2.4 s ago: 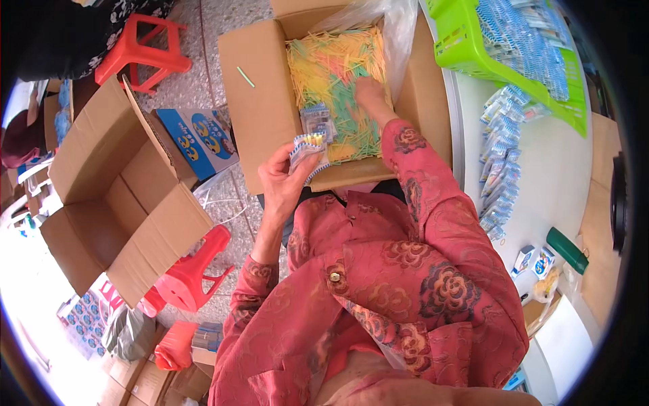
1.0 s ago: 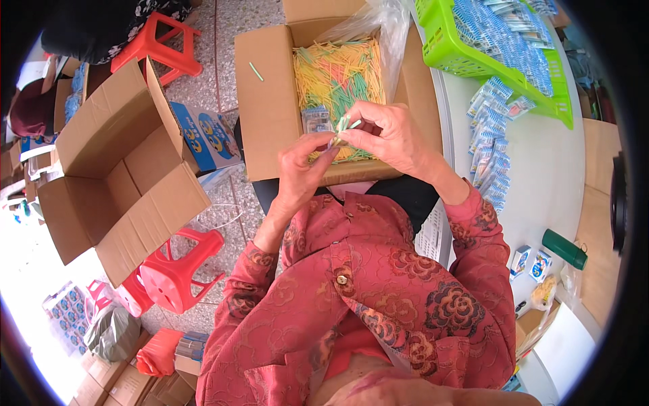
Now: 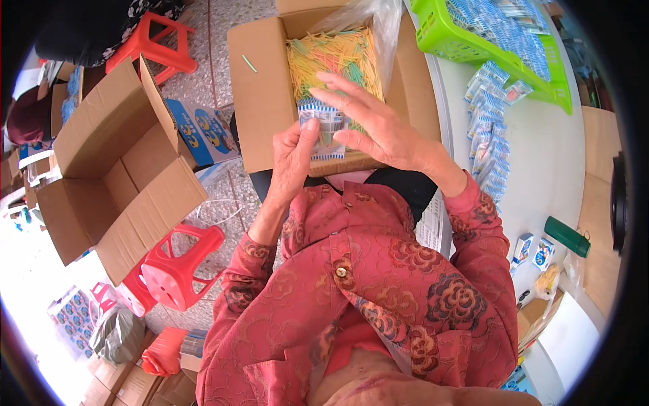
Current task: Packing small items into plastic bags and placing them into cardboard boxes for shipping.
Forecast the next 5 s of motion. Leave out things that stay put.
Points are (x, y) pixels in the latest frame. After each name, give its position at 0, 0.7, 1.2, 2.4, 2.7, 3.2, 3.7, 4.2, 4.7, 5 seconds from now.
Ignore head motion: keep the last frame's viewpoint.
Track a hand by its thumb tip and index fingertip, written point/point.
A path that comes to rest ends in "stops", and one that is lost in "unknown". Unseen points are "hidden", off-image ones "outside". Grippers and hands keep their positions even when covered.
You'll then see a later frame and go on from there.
clear packet with blue striped edges: (322, 130) (335, 125) (348, 122) (516, 95) stops
stack of empty blue striped packets: (316, 115) (316, 115) (316, 115) (316, 115) (320, 124) (320, 131) (318, 129) (334, 109) (341, 112) (329, 107)
left hand: (316, 124)/(332, 125) (325, 125)/(330, 118) (343, 134)/(332, 119) (322, 112)/(322, 100) (311, 112)/(313, 102) (312, 115)/(314, 105) (312, 122)/(315, 113) (331, 103)/(328, 95) (346, 109)/(341, 93) (321, 93)/(340, 90)
right hand: (337, 131)/(322, 97) (353, 123)/(360, 118) (354, 137)/(353, 119) (525, 124)/(530, 114) (478, 155)/(479, 146) (378, 135)/(376, 129) (356, 132)/(354, 121) (336, 111)/(329, 103) (347, 109)/(330, 104) (331, 106)/(327, 94)

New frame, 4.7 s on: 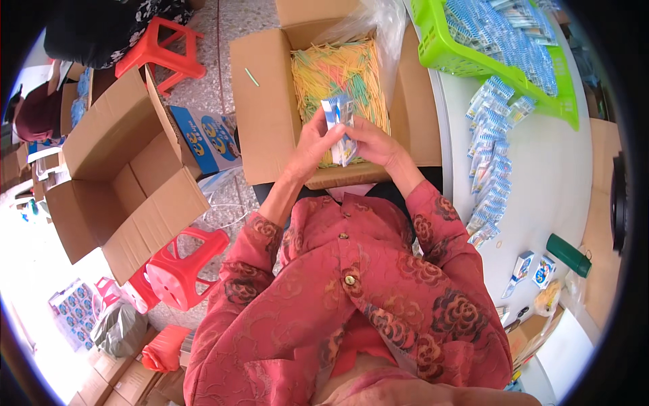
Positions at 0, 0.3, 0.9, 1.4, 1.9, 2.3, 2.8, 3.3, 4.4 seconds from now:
stack of empty blue striped packets: (340, 129) (329, 123) (310, 113) (315, 119) (319, 118) stops
left hand: (343, 127)/(341, 109) (319, 110)/(340, 106) (303, 107)/(317, 95) (300, 107)/(319, 95) (310, 110)/(322, 99) (308, 108)/(330, 112) (315, 110)/(329, 109) (308, 109)/(320, 109) (316, 113)/(318, 118)
right hand: (346, 126)/(330, 120) (330, 122)/(328, 109) (318, 140)/(321, 108) (323, 140)/(324, 109) (326, 136)/(331, 108) (324, 134)/(334, 108) (326, 133)/(336, 109) (334, 131)/(336, 107) (325, 133)/(339, 109)

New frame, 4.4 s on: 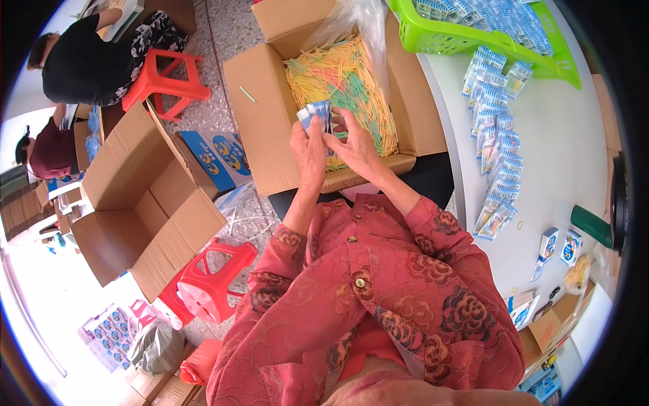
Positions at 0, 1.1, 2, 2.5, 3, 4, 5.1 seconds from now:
stack of empty blue striped packets: (317, 121) (324, 118) (383, 126) (381, 130) (342, 135) (351, 169) (335, 152)
stack of empty blue striped packets: hidden hidden (330, 131) (307, 128) stops
left hand: (313, 118)/(316, 122) (323, 121)/(320, 118) (324, 125)/(320, 115) (325, 116)/(312, 94) (339, 123)/(350, 117) (357, 189)/(358, 177) (341, 155)/(344, 141)
right hand: (324, 136)/(335, 111) (338, 131)/(341, 107) (394, 125)/(393, 108) (393, 129)/(392, 112) (355, 146)/(352, 121) (337, 137)/(333, 139) (336, 129)/(330, 132)

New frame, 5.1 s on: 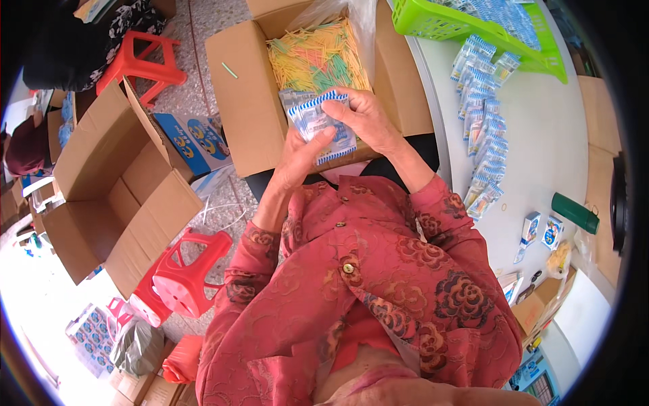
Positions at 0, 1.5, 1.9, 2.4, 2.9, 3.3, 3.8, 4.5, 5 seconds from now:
stack of empty blue striped packets: (324, 127) (296, 121) (293, 127) (282, 123) (284, 126) (286, 138) (271, 126) (257, 128) (260, 128)
clear packet with blue striped edges: hidden hidden hidden (301, 119) (303, 123) (300, 137) (287, 115) (275, 118) (278, 119)
left hand: (330, 131)/(333, 117) (315, 126)/(306, 108) (316, 131)/(307, 113) (309, 127)/(302, 116) (311, 132)/(304, 120) (312, 141)/(305, 137) (299, 129)/(287, 117) (283, 126)/(273, 115) (288, 129)/(269, 116)
right hand: (327, 103)/(319, 107) (319, 111)/(325, 104) (319, 109)/(321, 103) (326, 117)/(317, 100) (324, 126)/(318, 118) (313, 134)/(310, 129) (322, 71)/(320, 68) (308, 81)/(307, 79) (302, 84)/(300, 81)

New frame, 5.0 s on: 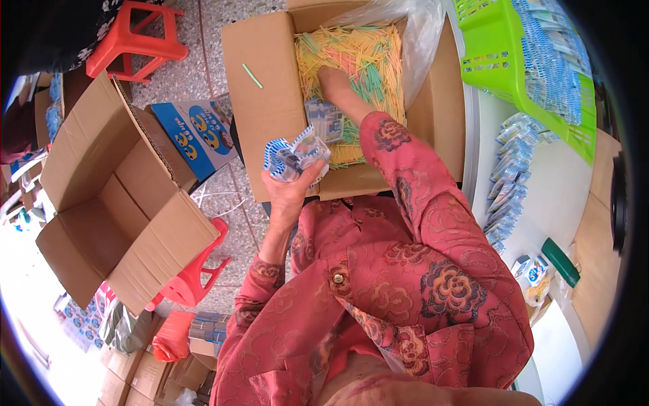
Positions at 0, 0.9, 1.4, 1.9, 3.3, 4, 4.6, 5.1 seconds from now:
stack of empty blue striped packets: (288, 159) (307, 176) (328, 173) (328, 175) (306, 177) (318, 175) (322, 185) (337, 180)
clear packet with blue striped edges: (310, 151) (334, 165) (350, 164) (350, 168) (333, 167) (348, 177) (373, 170) (546, 153)
bunch of yellow sticks: hidden (366, 146) (389, 152) (364, 173) (335, 156) (349, 162) (369, 154) (532, 147)
left hand: (322, 166)/(300, 146) (340, 185)/(328, 164) (353, 185)/(347, 169) (355, 185)/(348, 173) (337, 182)/(326, 167) (349, 185)/(342, 174) (360, 199)/(351, 177) (360, 184)/(364, 179)
right hand: (325, 85)/(322, 80) (361, 154)/(366, 151) (381, 185)/(377, 172) (370, 198)/(366, 184) (364, 99)/(366, 98) (372, 197)/(372, 178) (403, 180)/(394, 171) (553, 158)/(554, 148)

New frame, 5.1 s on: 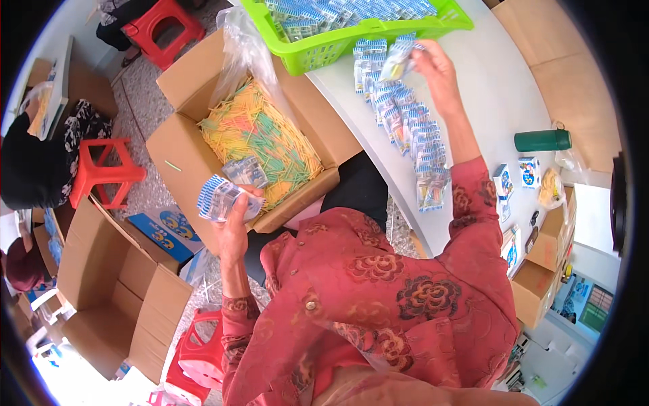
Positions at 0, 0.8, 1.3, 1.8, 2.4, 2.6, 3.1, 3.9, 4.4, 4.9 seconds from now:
stack of empty blue striped packets: (225, 201) (253, 179) (241, 193) (234, 195) (233, 191) (230, 189) (213, 202) (220, 198) (223, 202) (230, 202)
left hand: (243, 195)/(247, 192) (274, 179)/(267, 166) (261, 194)/(250, 177) (255, 195)/(244, 183) (254, 192)/(242, 182) (249, 190)/(236, 180) (234, 198)/(213, 188) (238, 196)/(227, 189) (241, 202)/(230, 194) (247, 204)/(237, 195)
right hand: (411, 55)/(406, 49) (323, 123)/(317, 108) (256, 182)/(259, 170) (258, 184)/(260, 173) (257, 174)/(243, 163) (253, 142)/(243, 134) (276, 147)/(279, 147) (272, 162)/(272, 161) (279, 168)/(285, 163) (284, 180)/(286, 178)

